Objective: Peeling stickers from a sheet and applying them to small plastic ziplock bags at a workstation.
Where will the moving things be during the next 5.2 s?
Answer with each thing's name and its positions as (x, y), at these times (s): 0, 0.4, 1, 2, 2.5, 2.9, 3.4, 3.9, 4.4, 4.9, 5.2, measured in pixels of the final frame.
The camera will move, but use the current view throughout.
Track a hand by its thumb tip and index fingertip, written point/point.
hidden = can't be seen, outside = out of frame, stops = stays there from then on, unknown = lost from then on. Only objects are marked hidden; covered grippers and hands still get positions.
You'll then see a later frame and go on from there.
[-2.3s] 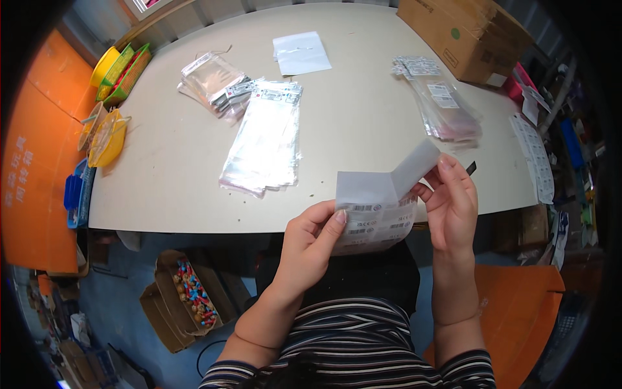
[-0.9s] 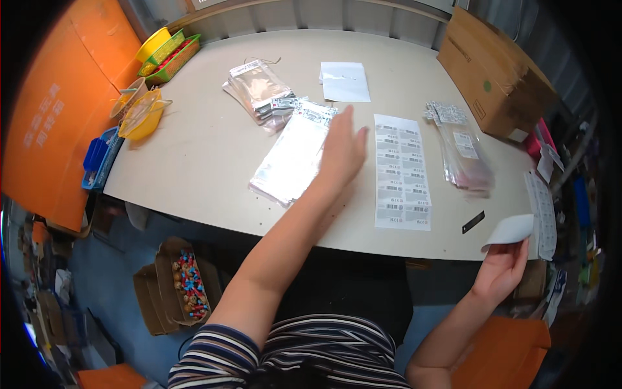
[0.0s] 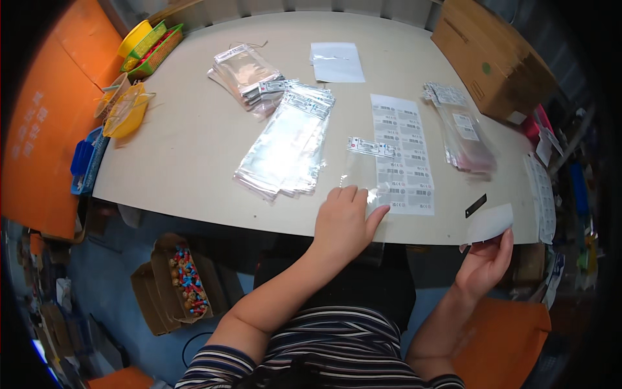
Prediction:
white barcode sticker sheet: (402, 154) (402, 154) (402, 154) (402, 154) (402, 154) (402, 154) (402, 154) (402, 154) (402, 154) (415, 152) (420, 158)
white barcode sticker: (501, 219) (494, 218) (412, 219) (425, 207) (366, 192) (367, 194) (364, 196) (367, 197) (365, 188) (360, 186) (368, 161)
white barcode sticker: (476, 229) (471, 230) (396, 218) (311, 171) (304, 144) (322, 130) (324, 134) (331, 134) (326, 131) (316, 124) (339, 98)
clear plastic bag with printed header: (367, 190) (357, 178) (356, 178) (356, 178) (356, 178) (356, 178) (356, 178) (356, 178) (356, 178) (353, 181) (363, 163)
left hand: (376, 209)/(365, 198) (368, 205)/(360, 185) (388, 223)/(385, 214) (296, 185)/(291, 174) (347, 190)/(298, 148) (347, 188)/(312, 146) (345, 190)/(315, 146) (348, 191)/(325, 143) (351, 197)/(322, 143) (349, 196)/(318, 137) (360, 171)/(342, 111)
right hand: (510, 234)/(501, 214) (505, 235)/(494, 217) (386, 242)/(402, 222) (438, 201)/(450, 184) (376, 181)/(379, 165) (378, 180)/(380, 166) (376, 182)/(378, 167) (376, 184)/(381, 170) (384, 189)/(389, 162) (393, 201)/(385, 169) (413, 206)/(411, 178)

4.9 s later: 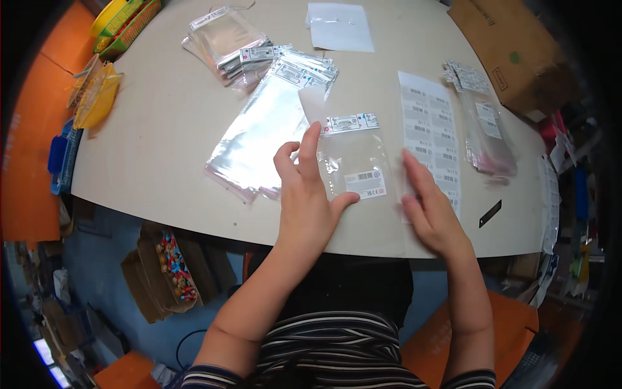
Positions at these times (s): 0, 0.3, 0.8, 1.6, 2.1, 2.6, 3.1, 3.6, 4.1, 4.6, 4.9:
white barcode sticker: (365, 185) (377, 154) stops
white barcode sticker: (313, 105) (346, 73) (404, 193) (454, 142) (431, 169) (394, 187) (373, 176) (372, 171) stops
clear plastic bag with printed header: (356, 175) (370, 153) (367, 149) stops
clear plastic bag with printed header: hidden hidden hidden (315, 108) (367, 178) (365, 179) (365, 179) (365, 179) (365, 179) (365, 179) (371, 176)
left hand: (350, 196)/(315, 125) (365, 166)/(349, 91) (370, 200)/(373, 182) (339, 159)/(332, 161) (395, 217)/(385, 203) (364, 199)/(354, 171) (356, 181)/(342, 164) (354, 179)/(338, 160) (356, 180)/(341, 162) (358, 180)/(342, 162) (355, 176)/(342, 156)
right hand: (402, 204)/(397, 165) (424, 212)/(426, 178) (425, 188)/(431, 153) (442, 207)/(486, 167) (455, 193)/(468, 163) (423, 183)/(425, 153) (391, 174)/(397, 147) (387, 173)/(394, 148) (385, 173)/(392, 150) (386, 173)/(398, 148) (388, 173)/(400, 139)

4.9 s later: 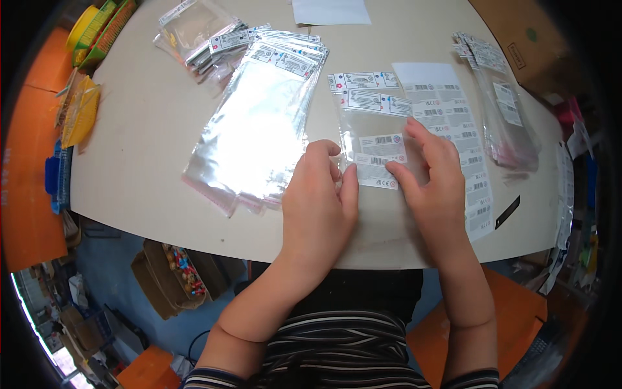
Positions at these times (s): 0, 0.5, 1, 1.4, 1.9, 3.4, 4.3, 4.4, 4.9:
white barcode sticker sheet: (451, 136) (451, 136) (451, 136) (443, 146) (446, 148) (398, 235) (400, 222) (400, 224) (394, 218)
white barcode sticker: (376, 171) (374, 167) (381, 175) (388, 162) (392, 146) (464, 123) stops
white barcode sticker: hidden hidden hidden hidden hidden (415, 211) (410, 211) (410, 213) (385, 228)
clear plastic bag with printed header: (374, 139) (374, 139) (374, 139) (377, 140) (388, 139) (528, 221) stops
clear plastic bag with printed header: (374, 171) (372, 168) (370, 172) (375, 159) (382, 147) (461, 139) stops
left hand: (355, 176)/(337, 154) (355, 169)/(345, 138) (373, 198)/(362, 141) (404, 226)/(395, 171) (408, 210)/(399, 161) (405, 198)/(422, 203) (386, 175)/(398, 185) (396, 180)/(404, 188) (395, 179)/(384, 185)
right hand: (393, 170)/(408, 129) (398, 190)/(397, 152) (407, 206)/(415, 167) (449, 209)/(471, 182) (471, 185)/(504, 166) (438, 225)/(452, 218) (424, 227)/(436, 236) (423, 231)/(435, 242) (408, 245)/(416, 258)

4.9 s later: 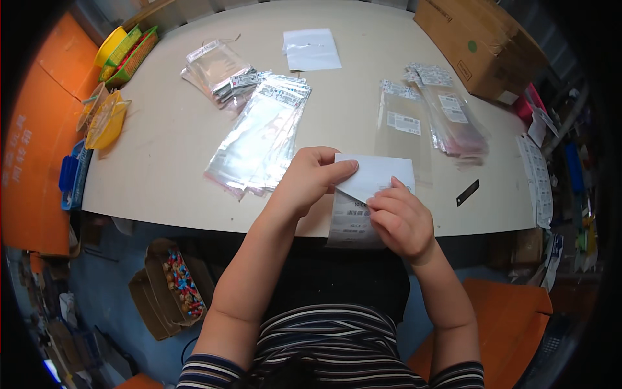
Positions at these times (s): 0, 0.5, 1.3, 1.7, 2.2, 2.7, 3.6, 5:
white barcode sticker sheet: (364, 201) (368, 199) (393, 192) (415, 176) (415, 176) (415, 176) (415, 176) (412, 182)
white barcode sticker: (353, 195) (350, 217) (407, 139) (418, 129) (355, 189) (345, 174) stops
clear plastic bag with printed header: hidden hidden (261, 141) (346, 182) (343, 180) (343, 180) (343, 180) (335, 173)
left hand: (356, 163)/(351, 171) (350, 161)/(348, 168) (286, 180)/(259, 166) (376, 223)/(358, 199) (331, 185)/(324, 169) (332, 181)/(320, 166) (335, 180)/(321, 165) (350, 223)/(341, 178)
right hand: (374, 211)/(378, 213) (374, 237)/(379, 242) (386, 213)/(409, 173) (411, 192)/(433, 154) (379, 186)/(377, 154) (362, 172)/(363, 145) (362, 175)/(365, 148) (412, 252)/(409, 207)

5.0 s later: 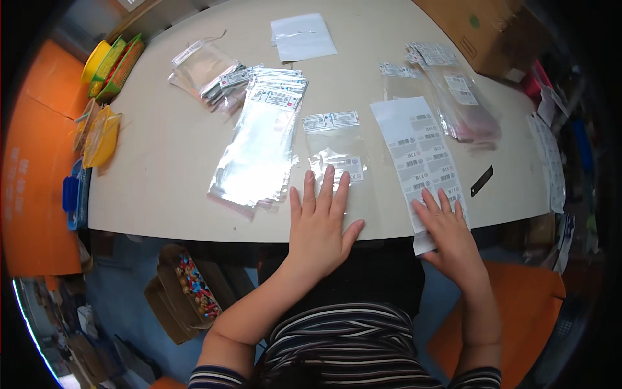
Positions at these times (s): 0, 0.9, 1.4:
white barcode sticker sheet: (421, 170) (372, 164) (384, 180)
white barcode sticker: (345, 171) (402, 137) hidden
clear plastic bag with printed header: (337, 170) (396, 142) (396, 142)
left hand: (358, 221)/(344, 175) (319, 170)/(300, 148) (360, 166)/(353, 149)
right hand: (424, 247)/(420, 200) (393, 236)/(380, 203) (400, 194)/(405, 164)

